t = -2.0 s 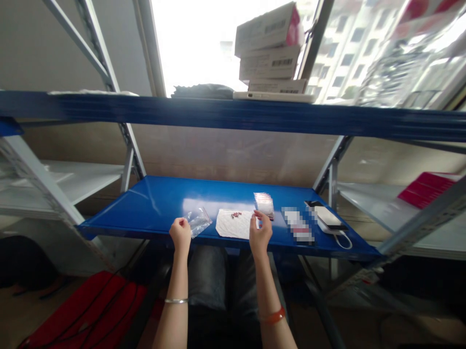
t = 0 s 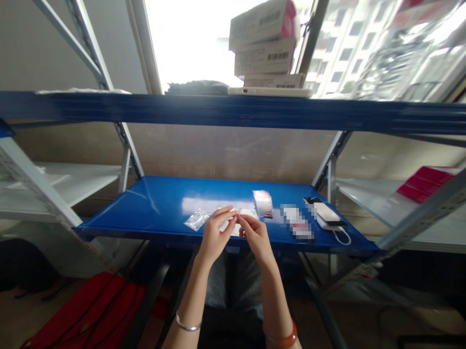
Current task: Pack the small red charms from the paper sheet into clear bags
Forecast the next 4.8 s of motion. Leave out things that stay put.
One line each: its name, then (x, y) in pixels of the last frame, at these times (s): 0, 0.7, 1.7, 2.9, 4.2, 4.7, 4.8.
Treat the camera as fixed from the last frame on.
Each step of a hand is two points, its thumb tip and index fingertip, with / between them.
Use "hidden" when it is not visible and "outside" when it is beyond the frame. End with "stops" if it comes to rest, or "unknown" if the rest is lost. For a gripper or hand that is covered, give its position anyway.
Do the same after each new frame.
left hand: (234, 219)/(239, 212) (237, 221)/(241, 215) (241, 223)/(238, 230) (236, 218)/(237, 227) (236, 221)/(237, 224) (230, 239)/(239, 213) (230, 239)/(239, 214)
right hand: (238, 217)/(233, 219) (241, 216)/(238, 221) (240, 218)/(241, 224) (242, 215)/(242, 227) (237, 221)/(234, 212) (230, 231)/(232, 216) (230, 233)/(231, 218)

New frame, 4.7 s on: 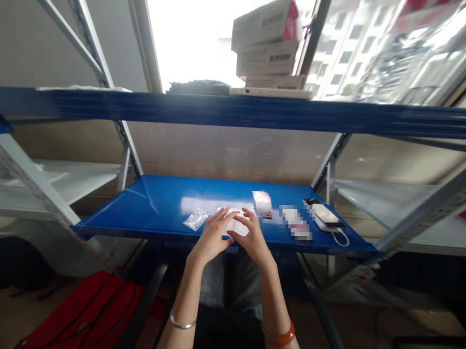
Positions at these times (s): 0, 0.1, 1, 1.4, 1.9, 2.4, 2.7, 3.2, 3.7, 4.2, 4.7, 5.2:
small clear plastic bag: (234, 223) (233, 223) (215, 215) (218, 209) (220, 213) stops
left hand: (229, 239)/(239, 213) (230, 239)/(238, 214) (217, 207)/(222, 201) (214, 195)/(228, 200) (223, 202)/(230, 204) (224, 204)/(230, 204) (223, 202)/(231, 204) stops
right hand: (230, 231)/(232, 216) (230, 233)/(231, 218) (247, 214)/(246, 214) (239, 203)/(238, 204) (219, 196)/(222, 209) (216, 193)/(224, 217) (215, 194)/(220, 218) (217, 195)/(222, 217) (211, 198)/(222, 219) (215, 198)/(220, 215) (241, 209)/(239, 210) (240, 205)/(241, 207)

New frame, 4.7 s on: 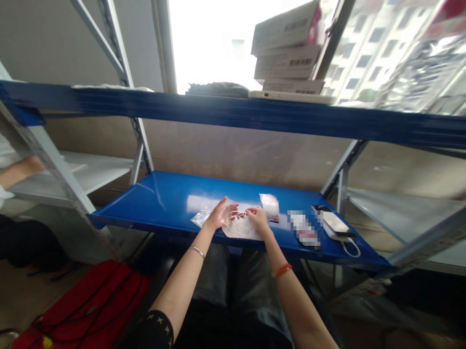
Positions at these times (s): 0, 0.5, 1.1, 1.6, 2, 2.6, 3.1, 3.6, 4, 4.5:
right hand: (247, 211)/(245, 212) (247, 208)/(247, 209) (247, 203)/(244, 203) (244, 214)/(242, 212) (242, 213)/(242, 213) (242, 211)/(242, 210) (242, 197)/(243, 199) (241, 205)/(240, 206) (239, 212)/(238, 214) (241, 206)/(241, 208)

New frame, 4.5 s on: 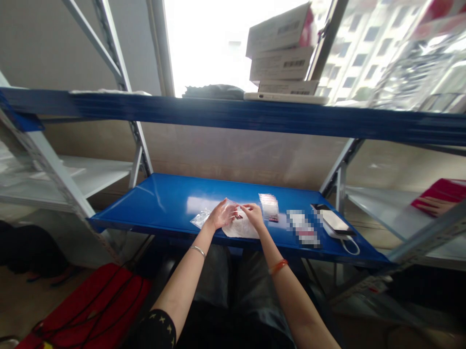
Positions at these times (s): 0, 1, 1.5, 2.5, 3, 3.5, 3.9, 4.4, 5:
small clear plastic bag: (226, 212) (224, 209) (223, 208) (221, 207) (222, 207) (222, 207) (222, 207) (230, 220) (232, 226)
small red charm: hidden hidden hidden hidden hidden (241, 214) (244, 210) (233, 200) hidden
left hand: (226, 199)/(239, 205) (222, 197)/(235, 201) (222, 197)/(234, 200) (216, 195)/(228, 197) (218, 195)/(230, 198) (218, 195)/(230, 198) (219, 196)/(231, 198) (224, 207)/(236, 211) (223, 208)/(241, 217)
right hand: (241, 206)/(241, 208) (242, 206)/(240, 207) (242, 214)/(239, 213) (239, 216)/(239, 214) (240, 214)/(240, 215) (243, 215)/(240, 215) (245, 211)/(243, 211) (237, 202)/(236, 202) (244, 217)/(240, 210)

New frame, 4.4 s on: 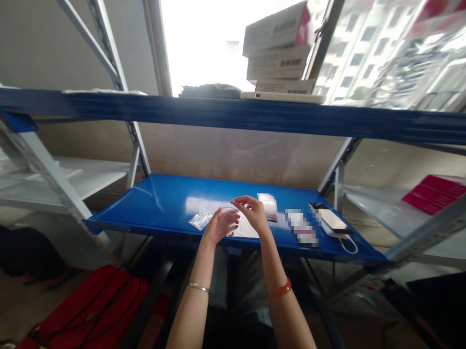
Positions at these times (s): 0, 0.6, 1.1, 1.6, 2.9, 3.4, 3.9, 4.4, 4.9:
small clear plastic bag: (228, 222) (230, 228) (237, 227) (238, 226) (240, 226) (240, 226) stops
left hand: (222, 208)/(235, 213) (222, 209)/(239, 218) (232, 210)/(245, 218) (234, 211)/(232, 212) (236, 215)/(236, 217) (237, 216)/(237, 217) (238, 217)/(238, 218) (239, 217)/(238, 220) (241, 218)/(241, 221)
right hand: (235, 204)/(234, 203) (242, 218)/(238, 212) (248, 214)/(246, 215) (249, 216)/(250, 206) (248, 218)/(249, 208) (246, 218)/(245, 222) (248, 219)/(246, 222) (243, 221)/(242, 223) (245, 221)/(244, 225)

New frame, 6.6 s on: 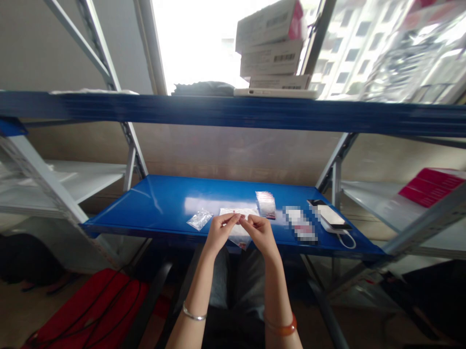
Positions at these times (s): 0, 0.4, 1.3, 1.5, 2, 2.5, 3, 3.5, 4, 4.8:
small clear plastic bag: (240, 234) (240, 234) (247, 223) (268, 218) (267, 210) stops
small clear plastic bag: (199, 219) (199, 219) (199, 219) (199, 219) (199, 219) (199, 219) (200, 218) (209, 210) (235, 220) (240, 223)
left hand: (239, 216)/(245, 217) (239, 216)/(243, 219) (237, 216)/(235, 212) (235, 226)/(235, 222) (234, 237)/(235, 231) (217, 221)/(217, 215) (205, 221)/(196, 215) (212, 217)/(211, 211) (231, 222)/(235, 212) (242, 224)/(244, 216)
right hand: (241, 218)/(256, 232) (242, 219)/(260, 231) (252, 224)/(251, 223) (269, 220)/(268, 217) (272, 214)/(271, 205) (275, 213)/(278, 205) (274, 218)/(279, 211) (265, 219)/(264, 216) (243, 225)/(240, 226) (245, 222)/(240, 222)

